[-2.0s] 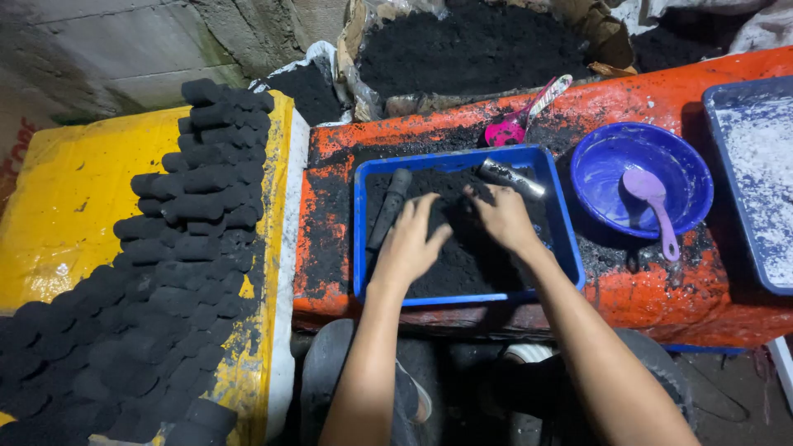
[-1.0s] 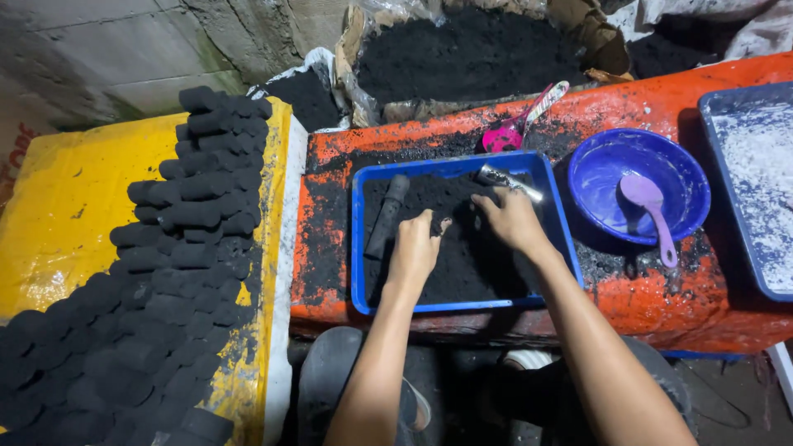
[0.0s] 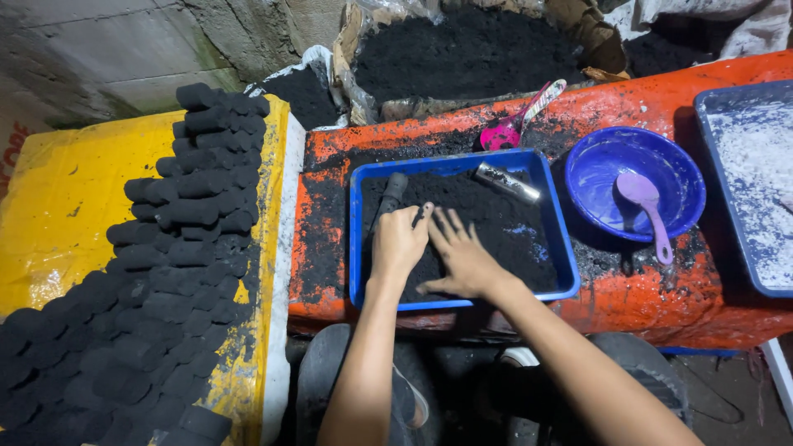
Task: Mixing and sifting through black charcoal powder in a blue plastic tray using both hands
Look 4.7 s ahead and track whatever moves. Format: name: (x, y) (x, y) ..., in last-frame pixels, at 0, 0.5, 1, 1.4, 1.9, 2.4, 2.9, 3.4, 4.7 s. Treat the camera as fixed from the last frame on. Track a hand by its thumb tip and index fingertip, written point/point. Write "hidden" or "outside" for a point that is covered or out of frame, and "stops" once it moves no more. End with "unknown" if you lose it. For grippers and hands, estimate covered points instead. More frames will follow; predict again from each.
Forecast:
left hand: (425, 206)/(425, 226) (424, 205)/(420, 227) (425, 216)/(422, 231) (451, 234)/(445, 210) (441, 242)/(441, 230) (450, 226)/(438, 193) (434, 204)/(436, 197) (433, 203)/(425, 217) (445, 234)/(450, 223)
right hand: (418, 292)/(425, 217) (430, 257)/(422, 252) (469, 195)/(475, 195) (475, 185)/(475, 186) (450, 224)/(441, 210) (471, 193)/(474, 196) (450, 292)/(457, 204) (443, 247)/(430, 223) (461, 190)/(473, 209)

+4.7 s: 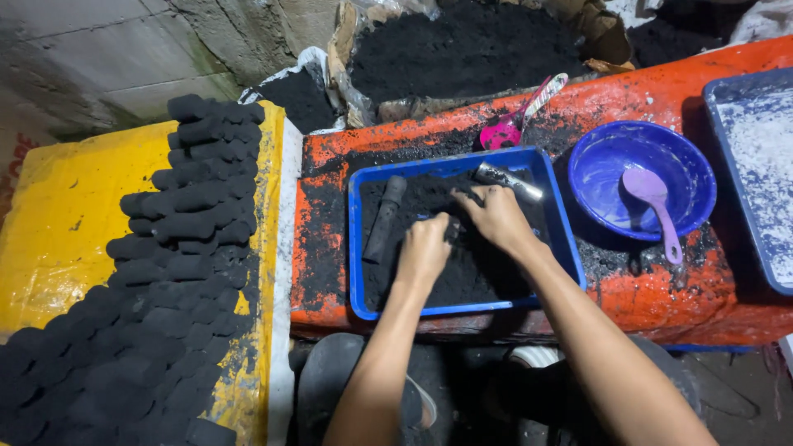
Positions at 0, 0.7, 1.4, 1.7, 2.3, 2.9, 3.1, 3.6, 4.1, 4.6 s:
left hand: (443, 240)/(448, 228) (453, 223)/(440, 208) (444, 221)/(437, 210) (436, 211)/(434, 227) (435, 220)/(429, 223) (465, 239)/(423, 225) (461, 223)/(433, 205) (429, 207)/(435, 228) (437, 228)/(428, 210) (452, 249)/(460, 222)
right hand: (458, 195)/(471, 214) (461, 198)/(465, 203) (466, 203)/(470, 188) (471, 194)/(479, 201) (464, 198)/(464, 187) (447, 285)/(457, 203) (455, 256)/(443, 204) (462, 216)/(456, 208) (466, 212)/(465, 209) (473, 213)/(468, 182)

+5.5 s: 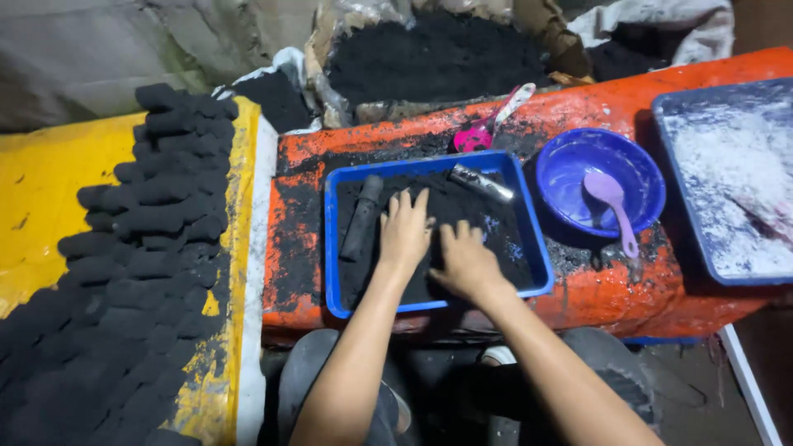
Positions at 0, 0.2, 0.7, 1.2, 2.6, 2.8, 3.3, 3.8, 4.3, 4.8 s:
left hand: (432, 223)/(424, 190) (418, 219)/(422, 201) (418, 201)/(411, 211) (413, 207)/(406, 208) (405, 232)/(409, 207) (397, 220)/(402, 210) (399, 225)/(403, 215) (441, 268)/(397, 240) (424, 198)/(409, 184) (434, 258)/(404, 217)
right hand: (430, 275)/(444, 231) (435, 265)/(426, 239) (414, 263)/(418, 221) (422, 239)/(417, 226) (436, 245)/(440, 223) (411, 292)/(394, 257) (448, 211)/(453, 208) (435, 286)/(437, 206) (441, 218)/(441, 182) (453, 245)/(456, 180)

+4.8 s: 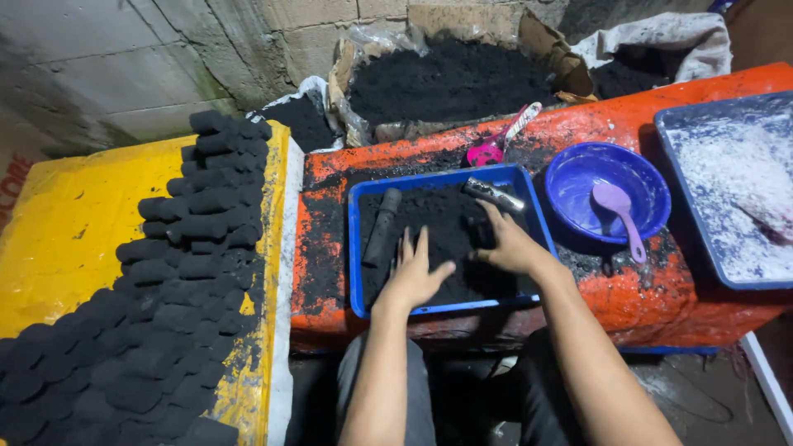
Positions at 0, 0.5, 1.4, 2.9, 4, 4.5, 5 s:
left hand: (453, 265)/(425, 229) (476, 245)/(437, 226) (452, 234)/(442, 202) (409, 233)/(412, 203) (430, 239)/(449, 222) (427, 229)/(418, 224) (437, 280)/(433, 230)
right hand: (470, 253)/(472, 195) (443, 285)/(445, 220) (466, 268)/(459, 200) (437, 238)/(428, 212) (465, 275)/(462, 204) (461, 256)/(435, 228) (457, 255)/(446, 234)

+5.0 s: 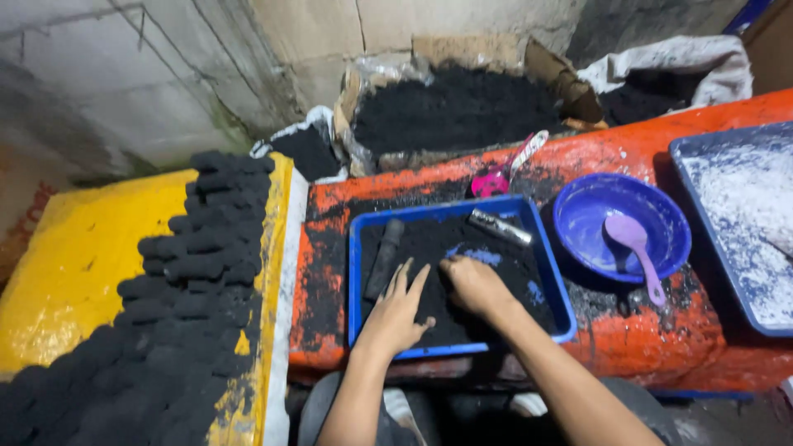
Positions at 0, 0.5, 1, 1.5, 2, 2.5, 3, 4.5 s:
left hand: (431, 323)/(426, 269) (419, 277)/(422, 259) (437, 278)/(424, 252) (428, 278)/(432, 266) (432, 292)/(421, 258) (437, 266)/(424, 255) (413, 246)/(421, 260) (427, 249)/(421, 246)
right hand: (456, 291)/(444, 268) (472, 253)/(471, 225) (431, 315)/(430, 256) (468, 266)/(462, 255) (487, 316)/(488, 260) (443, 284)/(437, 248) (468, 264)/(465, 235) (452, 257)/(456, 243)

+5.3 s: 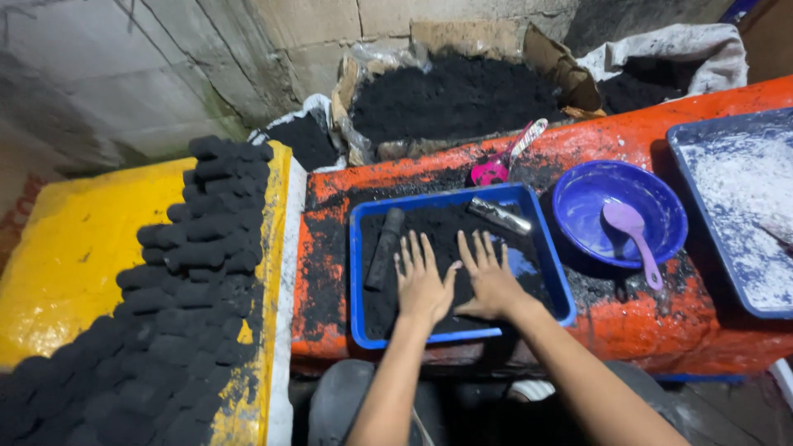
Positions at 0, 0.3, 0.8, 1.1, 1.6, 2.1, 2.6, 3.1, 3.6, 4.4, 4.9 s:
left hand: (457, 266)/(424, 237) (445, 236)/(430, 228) (431, 230)/(419, 227) (434, 242)/(429, 232) (454, 260)/(452, 249) (443, 239)/(444, 249) (436, 251)/(429, 248) (436, 272)/(431, 245) (429, 275)/(424, 251) (441, 264)/(434, 248) (445, 269)/(444, 255)
right hand: (455, 314)/(459, 235) (439, 283)/(433, 240) (460, 254)/(452, 234) (480, 246)/(475, 223) (465, 253)/(460, 229) (447, 258)/(440, 228) (456, 277)/(455, 225) (442, 278)/(435, 248) (451, 277)/(447, 252) (481, 236)/(482, 221) (482, 230)/(478, 215)

